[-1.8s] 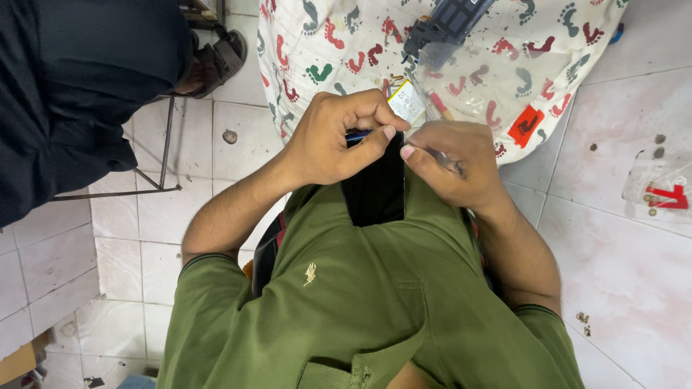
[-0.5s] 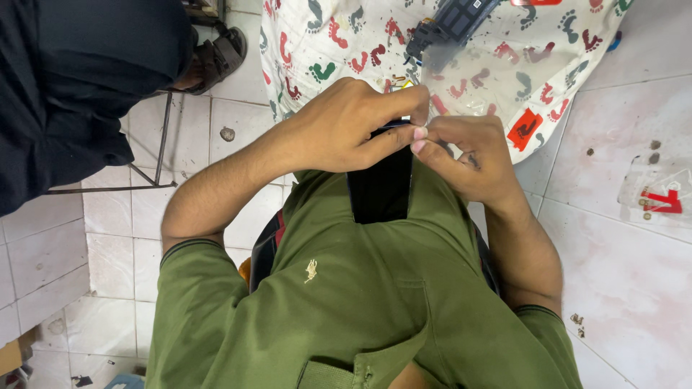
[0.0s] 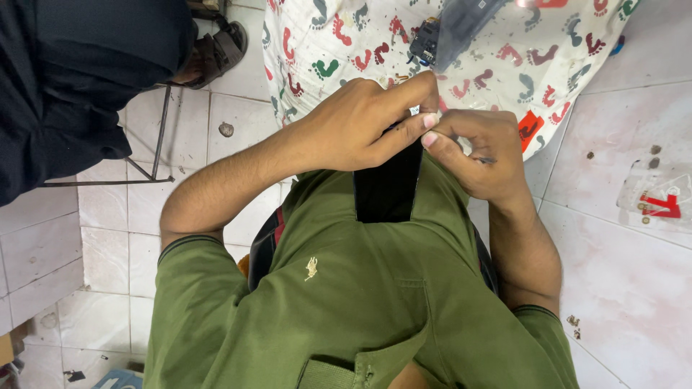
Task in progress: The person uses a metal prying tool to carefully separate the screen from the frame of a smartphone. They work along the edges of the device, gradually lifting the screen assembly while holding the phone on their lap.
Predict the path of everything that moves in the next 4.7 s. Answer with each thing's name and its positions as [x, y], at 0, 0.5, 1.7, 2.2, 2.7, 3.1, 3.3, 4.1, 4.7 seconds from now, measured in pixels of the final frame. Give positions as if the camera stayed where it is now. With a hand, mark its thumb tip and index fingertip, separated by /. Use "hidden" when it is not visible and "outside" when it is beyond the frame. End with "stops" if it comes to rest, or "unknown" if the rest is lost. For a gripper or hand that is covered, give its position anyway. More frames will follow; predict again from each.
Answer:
black smartphone with blue frame: [388, 176] [395, 176] [395, 176] [381, 159] [388, 196] [391, 201] [393, 201] [392, 201] [392, 207]
clear plastic sheet: [467, 59] [458, 61] [456, 64] [501, 190] [416, 296] [397, 293] [397, 291] stops
left hand: [427, 124]/[425, 112] [428, 120]/[432, 110] [432, 122]/[428, 108] [377, 107]/[386, 108] [349, 171]/[358, 170] [374, 207]/[381, 194] [375, 210]/[386, 195] [376, 206]/[383, 188] [377, 210]/[384, 195]
right hand: [430, 136]/[434, 143] [440, 138]/[445, 151] [442, 141]/[446, 153] [455, 165]/[466, 159] [414, 212]/[417, 207] [408, 219]/[410, 211] stops

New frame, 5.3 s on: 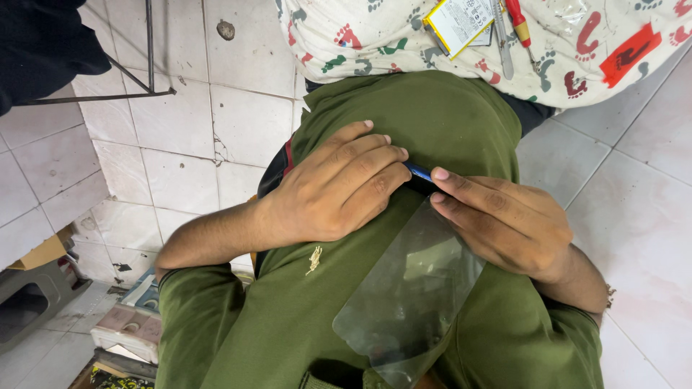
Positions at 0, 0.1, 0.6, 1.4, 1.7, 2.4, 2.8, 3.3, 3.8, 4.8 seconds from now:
black smartphone with blue frame: [417, 178] [417, 179] [412, 177] [410, 179] [411, 179] [408, 182] [407, 183] [407, 181] [406, 181] [399, 171]
clear plastic sheet: [409, 292] [408, 292] [409, 292] [416, 298] [415, 298] [396, 290] [384, 288] [377, 284] [371, 285] [369, 176]
left hand: [389, 182]/[401, 165] [390, 182]/[401, 167] [387, 172]/[388, 160] [385, 184]/[390, 169] [379, 180]/[388, 169] [377, 182]/[386, 172] [386, 189]/[386, 175] [386, 192]/[385, 175] [380, 193]/[387, 177] [360, 169]/[366, 125]
right hand: [438, 196]/[445, 195] [438, 197]/[444, 196] [438, 197]/[443, 195] [440, 195]/[451, 196] [441, 194]/[450, 195] [423, 201]/[420, 207] [422, 201]/[412, 198] [419, 200]/[414, 194] [421, 199]/[411, 187] [425, 162]/[424, 149]

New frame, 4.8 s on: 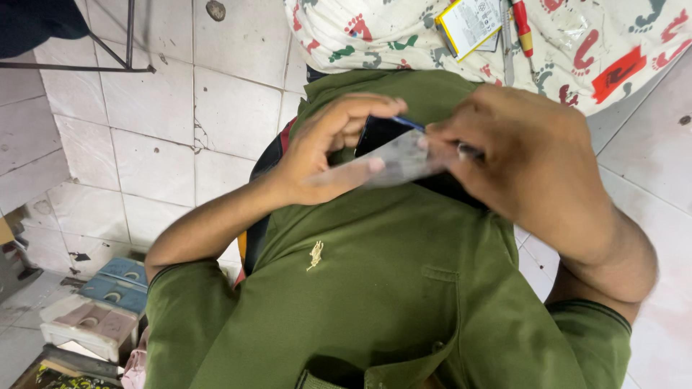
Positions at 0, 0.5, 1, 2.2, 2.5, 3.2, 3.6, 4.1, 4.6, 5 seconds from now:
black smartphone with blue frame: [416, 160] [433, 131] [472, 170] [478, 172] [478, 173] [476, 171] [473, 170] [471, 169] [475, 161] [502, 166]
clear plastic sheet: [384, 164] [565, 106] [663, 84] [671, 78] [665, 76] [668, 76] [561, 154] [621, 88] [649, 55] outside
left hand: [375, 157]/[388, 110] [456, 44]/[473, 23] [506, 95]/[549, 69] [503, 108]/[559, 75] [508, 102]/[561, 80] [512, 129]/[557, 73] [502, 131]/[554, 72] [504, 127]/[567, 63] [576, 70]/[544, 63] [616, 60]/[589, 40]
right hand: [442, 154]/[444, 140] [492, 114]/[503, 111] [513, 132]/[522, 134] [535, 109]/[532, 122] [520, 125]/[523, 134] [560, 90]/[539, 103] [538, 104]/[537, 114] [553, 94]/[542, 92] [528, 118]/[535, 135] [595, 99]/[570, 137]

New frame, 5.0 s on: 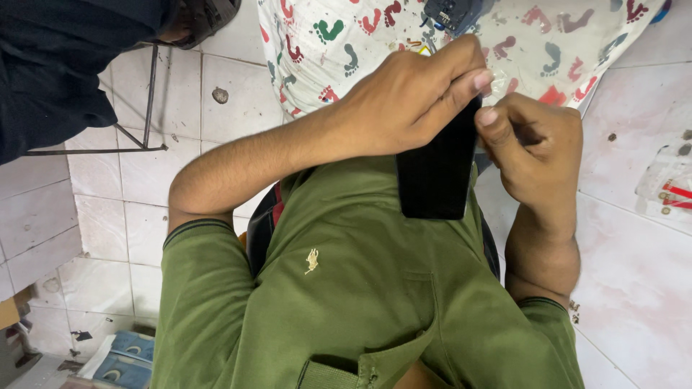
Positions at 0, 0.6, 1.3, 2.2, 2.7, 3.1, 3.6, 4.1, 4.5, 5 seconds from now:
black smartphone with blue frame: [438, 160] [398, 169] [412, 166] [418, 172] [434, 173] [420, 172] [429, 174] [440, 174] [427, 173] [441, 174]
clear plastic sheet: [530, 70] [518, 92] [529, 80] [531, 87] [543, 72] [536, 85] [551, 76] [558, 64] [553, 74] [565, 63]
left hand: [483, 81]/[470, 75] [480, 119]/[448, 105] [490, 93]/[461, 86] [493, 113]/[468, 97] [510, 90]/[493, 68] [493, 112]/[472, 96] [513, 101]/[493, 86] [513, 82]/[532, 16] [510, 109]/[488, 100] [515, 87]/[503, 77]
right hand: [485, 109]/[485, 141] [445, 154]/[451, 164] [471, 132]/[470, 152] [463, 147]/[467, 163] [498, 128]/[492, 147] [467, 150]/[474, 169] [482, 143]/[487, 164] [505, 126]/[503, 154] [485, 151]/[492, 170] [521, 130]/[520, 160]

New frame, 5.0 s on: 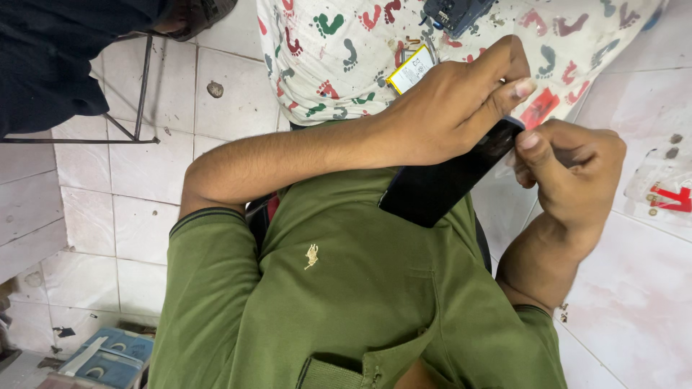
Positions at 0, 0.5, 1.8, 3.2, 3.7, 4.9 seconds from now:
clear plastic sheet: [568, 70] [563, 81] [564, 74] [534, 120] [560, 96] [544, 115]
left hand: [523, 90]/[511, 81] [510, 89]/[498, 88] [530, 99]/[506, 92] [509, 129]/[492, 113] [528, 108]/[514, 102] [516, 121]/[507, 115]
right hand: [524, 133]/[520, 163] [495, 149]/[495, 172] [513, 140]/[508, 163] [477, 160]/[483, 182] [522, 145]/[515, 177] [485, 164]/[488, 183]

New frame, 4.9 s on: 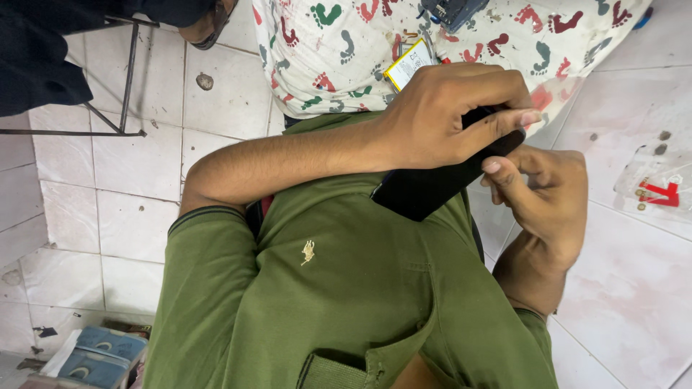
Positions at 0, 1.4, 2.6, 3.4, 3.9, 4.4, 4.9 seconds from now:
black smartphone with blue frame: [443, 173] [474, 171] [368, 174] [369, 178] [373, 178] stops
clear plastic sheet: [546, 113] [552, 142] [473, 154] [481, 135] [494, 141] [482, 158] [452, 169]
left hand: [522, 119]/[513, 113] [533, 116]/[537, 82] [446, 99]/[437, 184] [450, 107]/[435, 190] [459, 103]/[448, 185] [465, 101]/[472, 165] [457, 73]/[456, 153]
right hand: [487, 163]/[489, 181] [561, 152]/[590, 123] [457, 131]/[471, 122] [448, 152]/[459, 141] [450, 129]/[461, 125] [445, 139]/[465, 134] [449, 142]/[453, 134]

